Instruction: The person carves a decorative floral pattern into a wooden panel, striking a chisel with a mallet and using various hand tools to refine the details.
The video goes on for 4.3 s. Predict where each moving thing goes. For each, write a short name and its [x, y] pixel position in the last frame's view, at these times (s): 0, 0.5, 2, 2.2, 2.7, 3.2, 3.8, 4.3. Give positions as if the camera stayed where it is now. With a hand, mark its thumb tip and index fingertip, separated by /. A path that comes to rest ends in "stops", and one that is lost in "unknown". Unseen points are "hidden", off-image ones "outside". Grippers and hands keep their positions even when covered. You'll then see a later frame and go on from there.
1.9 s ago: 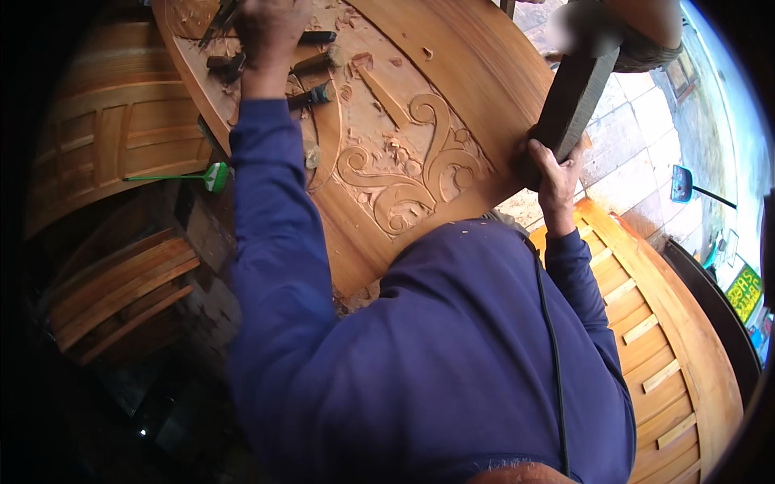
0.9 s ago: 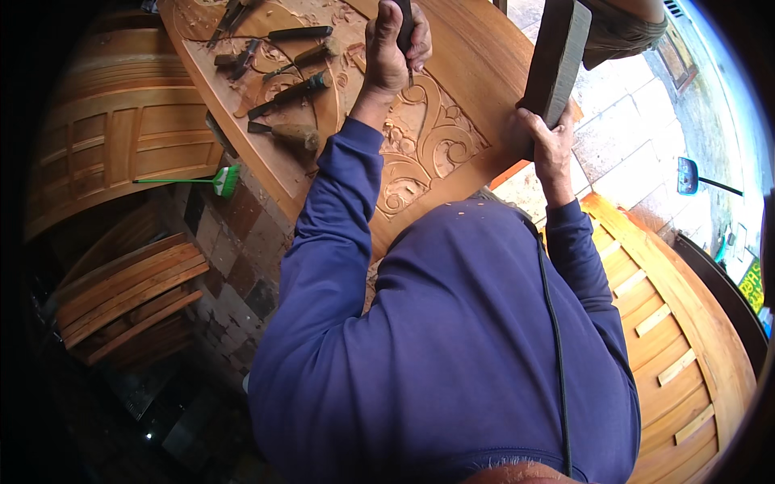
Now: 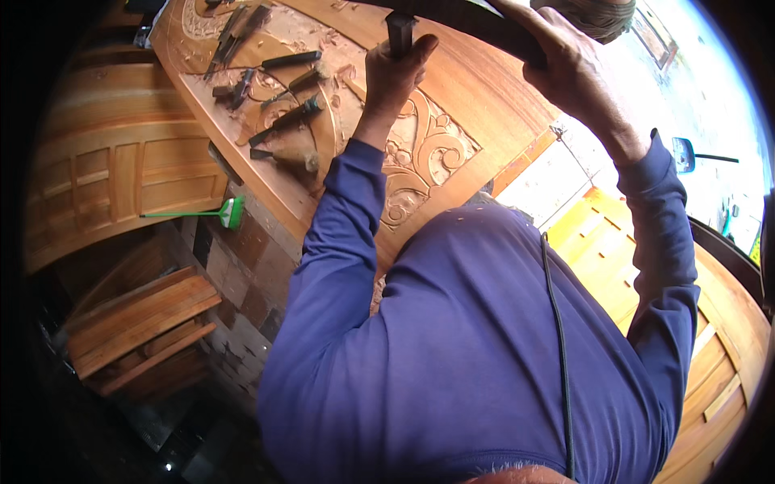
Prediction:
dark wooden block mallet: [466, 21] [525, 35] [635, 42] [635, 37] [551, 22] [584, 27] [435, 31] [498, 79]
narrow chisel with dark handle and blue collar: [400, 42] [449, 24] [388, 49] [390, 45] [396, 43] [378, 50] [383, 56] [349, 143]
left hand: [428, 38]/[406, 62] [480, 25]/[455, 36] [412, 10]/[395, 36] [414, 9]/[398, 35] [435, 26]/[408, 54] [403, 15]/[392, 38] [422, 51]/[407, 80] [368, 127]/[381, 141]
right hand: [537, 57]/outside [531, 75]/[540, 8] [606, 43]/[640, 14] [633, 3]/outside [520, 26]/outside outside [523, 78]/[489, 21] [521, 135]/[523, 87]

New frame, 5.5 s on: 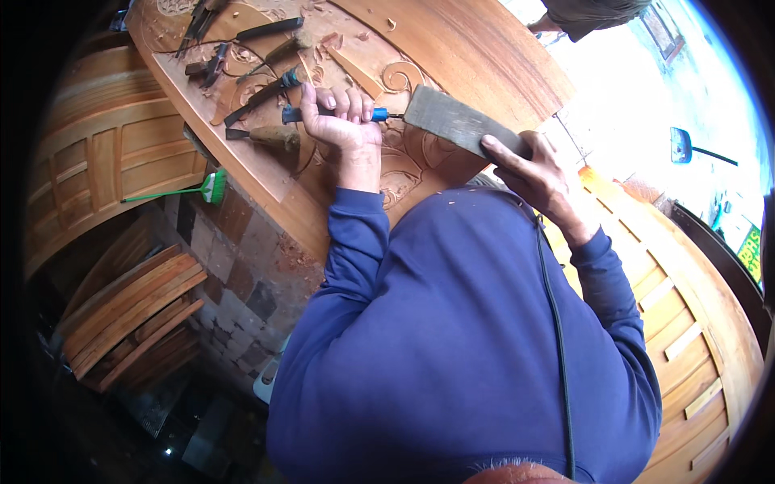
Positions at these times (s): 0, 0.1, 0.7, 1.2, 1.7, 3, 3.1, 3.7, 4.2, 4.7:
dark wooden block mallet: [466, 126] [473, 117] [499, 41] [502, 44] [507, 39] [519, 33] stops
narrow chisel with dark handle and blue collar: [361, 115] [360, 115] [319, 163] [355, 196] [363, 190] [321, 151] [303, 107] [270, 44] [257, 41] [257, 41]
left hand: [299, 85]/[325, 104] [299, 85]/[326, 105] [267, 122]/[291, 135] [372, 193]/[336, 167] [377, 192]/[338, 160] [356, 149]/[339, 122] [333, 107]/[321, 83] [302, 32]/[288, 12] [328, 91]/[320, 67] [309, 128]/[294, 101]
right hand: [503, 170]/[484, 142] [506, 171]/[490, 143] [518, 92]/[529, 46] [503, 80]/[532, 31] [507, 73]/[536, 28] [521, 75]/[553, 39] [520, 75]/[550, 38] [523, 80]/[554, 47] [526, 80]/[557, 47] [521, 76]/[555, 43]

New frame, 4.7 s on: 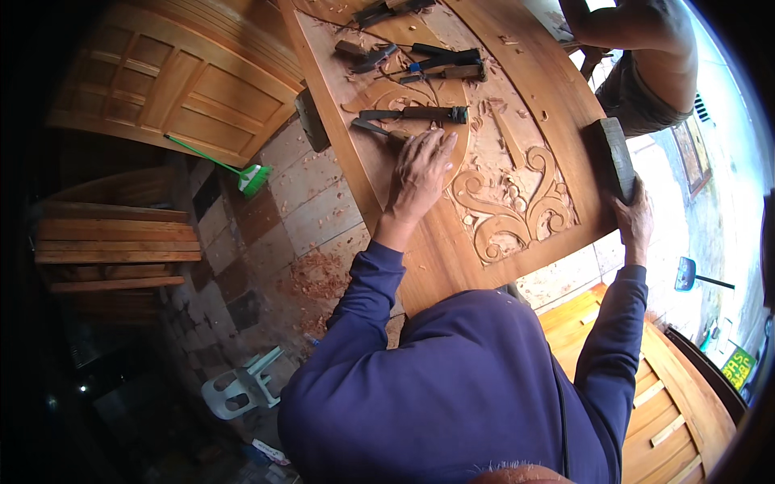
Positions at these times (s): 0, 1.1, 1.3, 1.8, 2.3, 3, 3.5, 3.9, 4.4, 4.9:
dark wooden block mallet: [615, 160] [642, 243] [630, 274] [629, 293] [665, 304] [619, 233] [698, 341] [615, 214] [691, 295] [722, 320]
wide chisel with thick pale wooden handle: [390, 136] [553, 172] [558, 166] [564, 170] [552, 169] [537, 187] [569, 193] [556, 204] [573, 196] [571, 190]
left hand: [448, 164]/[454, 134] [590, 164]/[579, 147] [594, 156]/[586, 144] [602, 159]/[591, 155] [592, 170]/[580, 164] [575, 196]/[573, 174] [598, 217]/[592, 205] [591, 211]/[583, 202] [600, 222]/[592, 211] [595, 215]/[588, 205]
right hand: [609, 192]/[636, 174] [636, 242]/[636, 236] [611, 280]/[604, 275] [595, 305]/[617, 291] [645, 294]/[663, 279] [629, 254]/[652, 236] [688, 360]/[747, 354] [622, 269]/[638, 228] [671, 284]/[716, 267] [720, 303]/[759, 317]

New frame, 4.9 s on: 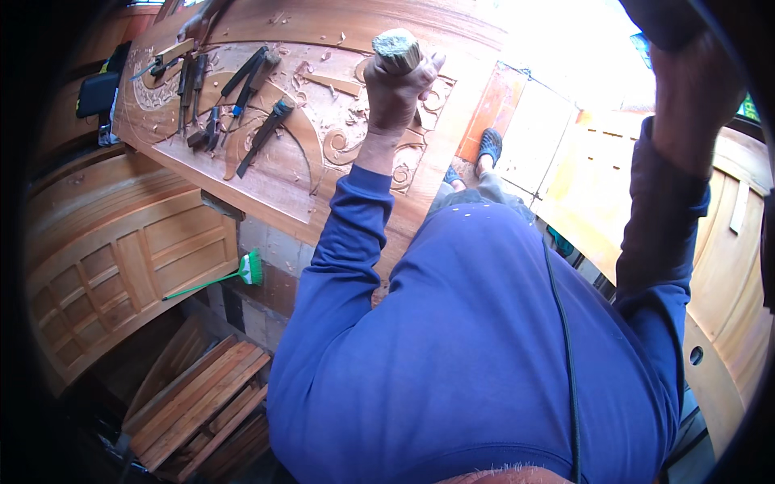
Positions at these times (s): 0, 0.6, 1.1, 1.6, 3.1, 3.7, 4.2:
dark wooden block mallet: [666, 19] [439, 51] [558, 82] [503, 23] [600, 150] [466, 48] [582, 71]
wide chisel with thick pale wooden handle: [401, 67] [405, 85] [300, 94] [378, 191] [406, 39] [417, 41] [425, 42]
left hand: [439, 63]/[424, 62] [445, 82]/[431, 80] [308, 60]/[312, 68] [360, 160]/[362, 169] [434, 35]/[419, 31] [446, 62]/[437, 40] [457, 57]/[443, 50]

